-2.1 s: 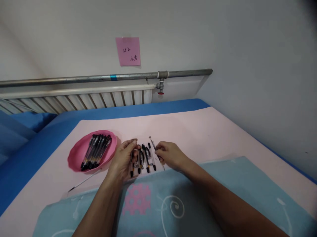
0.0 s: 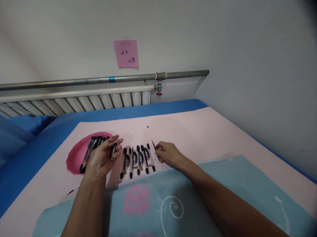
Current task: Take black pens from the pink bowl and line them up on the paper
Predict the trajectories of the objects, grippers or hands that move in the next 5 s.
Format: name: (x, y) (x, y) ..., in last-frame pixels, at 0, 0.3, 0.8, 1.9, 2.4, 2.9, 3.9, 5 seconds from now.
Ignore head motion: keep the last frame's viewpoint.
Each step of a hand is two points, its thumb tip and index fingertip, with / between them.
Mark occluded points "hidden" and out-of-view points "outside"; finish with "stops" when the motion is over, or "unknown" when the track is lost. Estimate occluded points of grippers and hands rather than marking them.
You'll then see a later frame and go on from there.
black pen cap: (113, 151) (110, 151) (104, 151) (105, 151) (106, 151) (106, 151) (111, 152) (128, 155)
left hand: (116, 143)/(117, 137) (113, 142)/(114, 137) (109, 139)/(109, 138) (109, 139)/(109, 138) (111, 139)/(111, 138) (113, 139)/(112, 138) (116, 139)/(117, 137) (130, 147)/(132, 142)
right hand: (158, 153)/(154, 151) (158, 154)/(155, 152) (158, 153)/(155, 152) (157, 154)/(153, 151) (156, 153)/(152, 150) (155, 154)/(152, 151) (151, 127)/(149, 124) (160, 161)/(156, 163)

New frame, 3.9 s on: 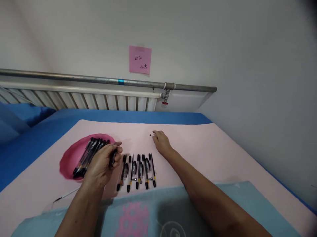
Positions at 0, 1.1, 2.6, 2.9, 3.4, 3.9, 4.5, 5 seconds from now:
black pen cap: (112, 159) (130, 165) (156, 168) stops
black pen with clear barrel: hidden hidden hidden hidden hidden (149, 165) (151, 173) (152, 174)
black pen cap: hidden hidden hidden hidden hidden (143, 147) (120, 159) (125, 163)
left hand: (119, 145)/(120, 143) (133, 156)/(136, 150) (94, 140)/(93, 138) unknown
right hand: (154, 136)/(152, 132) (162, 177)/(158, 178) (160, 166)/(158, 167) (162, 162)/(162, 165) (163, 163)/(163, 166) (153, 173)/(148, 173) (153, 177)/(152, 181) (154, 179)/(152, 182)

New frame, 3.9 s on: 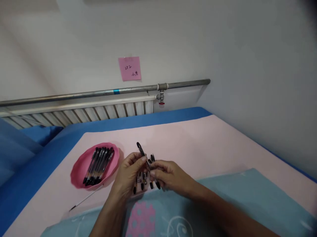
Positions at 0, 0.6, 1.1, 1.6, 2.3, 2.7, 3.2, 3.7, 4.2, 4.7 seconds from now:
black pen with clear barrel: (148, 165) (151, 173) (151, 174) (152, 173) (153, 174) (153, 173) (152, 174) (155, 170) (156, 178) (165, 170)
black pen cap: (141, 149) (122, 164) (126, 167) (130, 170) (131, 170) (130, 170) (130, 168) (123, 166) (116, 163) (123, 166)
thin black ink refill: hidden hidden hidden hidden hidden hidden hidden hidden (134, 158) (140, 163)
left hand: (146, 157)/(145, 156) (127, 151)/(128, 151) (139, 154)/(142, 153) (138, 153)/(140, 152) (139, 153)/(140, 151) (139, 153)/(140, 151) (135, 152)/(136, 151) (137, 154)/(138, 156) (121, 148)/(121, 147) (129, 151)/(129, 150)
right hand: (153, 172)/(149, 173) (153, 176)/(153, 181) (154, 177)/(153, 180) (153, 175)/(153, 178) (153, 170)/(152, 178) (152, 172)/(152, 179) (151, 177)/(153, 177) (154, 172)/(155, 173) (159, 178)/(158, 181) (164, 167)/(163, 166)

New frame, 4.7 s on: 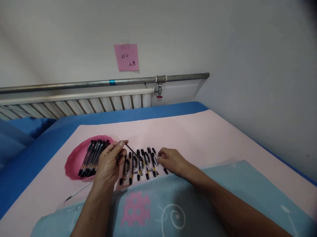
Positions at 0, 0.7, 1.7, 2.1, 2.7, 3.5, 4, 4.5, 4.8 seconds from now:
black pen cap: (118, 158) hidden hidden (139, 167) (149, 165) (161, 156) stops
thin black ink refill: (136, 155) (162, 162) (160, 161) stops
small metal pen tip: hidden hidden (151, 158) hidden hidden (165, 169) stops
left hand: (125, 143)/(125, 142) (142, 148)/(142, 147) (152, 154)/(152, 161) (148, 152)/(150, 153) (154, 154)/(152, 148) (104, 140)/(103, 139) (90, 151)/(89, 151) (99, 152)/(96, 153) (103, 143)/(103, 143)
right hand: (159, 159)/(159, 158) (158, 159)/(157, 159) (154, 160)/(149, 156) (169, 166)/(165, 166) (151, 165)/(150, 166) (162, 153)/(162, 154) (162, 151)/(161, 153) stops

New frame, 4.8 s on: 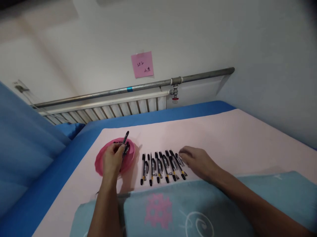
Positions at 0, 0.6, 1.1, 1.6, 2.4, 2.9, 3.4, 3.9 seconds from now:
black pen with clear barrel: (121, 147) (170, 172) (173, 175) (172, 171) (170, 168) (170, 167) (172, 170) (183, 156)
black pen cap: (126, 138) (159, 157) (154, 160) (148, 164) (147, 162) (147, 161) (142, 157) (128, 154)
thin black ink refill: hidden hidden hidden hidden hidden hidden (158, 156) (141, 148)
left hand: (125, 145)/(125, 145) (154, 145)/(156, 144) (160, 151)/(164, 149) (156, 149)/(159, 149) (154, 148)/(156, 146) (153, 147)/(155, 146) (147, 145)/(148, 143) (129, 142)/(129, 143)
right hand: (181, 154)/(179, 157) (169, 176)/(172, 180) (173, 173)/(173, 182) (173, 169)/(171, 179) (173, 166)/(170, 178) (172, 168)/(172, 175) (172, 172)/(173, 174) (190, 159)/(188, 162)

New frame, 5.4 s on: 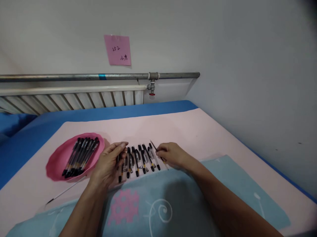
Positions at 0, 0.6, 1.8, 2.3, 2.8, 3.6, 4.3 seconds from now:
black pen cap: (118, 160) hidden (136, 164) (144, 151) (157, 151) stops
left hand: (127, 145)/(127, 144) (138, 150)/(135, 153) (140, 154)/(141, 148) (139, 148)/(139, 143) (121, 140)/(124, 139) (78, 137)/(78, 136) (74, 139)/(72, 137)
right hand: (158, 154)/(157, 157) (157, 150)/(156, 152) (159, 153)/(158, 158) (148, 154)/(146, 152) (157, 150)/(158, 151) (165, 163)/(165, 162) (165, 157)/(161, 159)

